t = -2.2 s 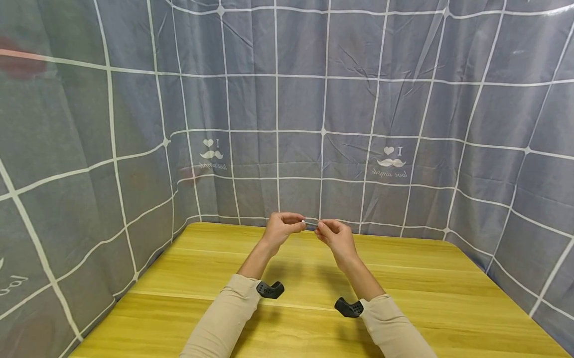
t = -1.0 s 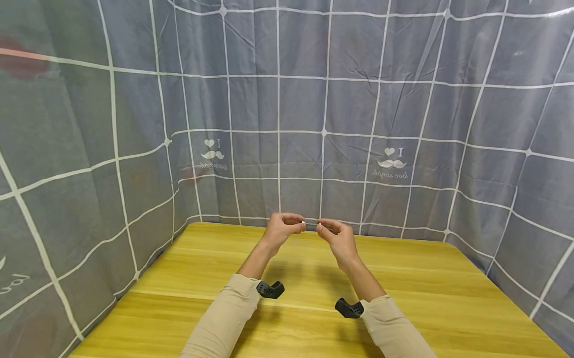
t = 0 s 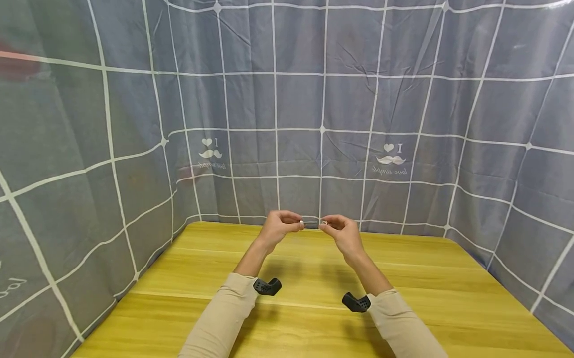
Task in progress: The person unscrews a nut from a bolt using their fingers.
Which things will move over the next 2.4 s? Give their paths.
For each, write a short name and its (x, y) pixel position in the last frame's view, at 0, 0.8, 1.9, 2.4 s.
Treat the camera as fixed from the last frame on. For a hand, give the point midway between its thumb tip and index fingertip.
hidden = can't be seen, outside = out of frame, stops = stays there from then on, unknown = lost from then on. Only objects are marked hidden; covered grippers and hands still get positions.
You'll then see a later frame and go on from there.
metal bolt: (309, 222) (291, 235) (280, 251) (280, 252)
small metal nut: (324, 223) (355, 234) (364, 258) (363, 259)
left hand: (301, 224) (282, 237) (272, 253) (271, 253)
right hand: (318, 224) (350, 235) (360, 259) (360, 260)

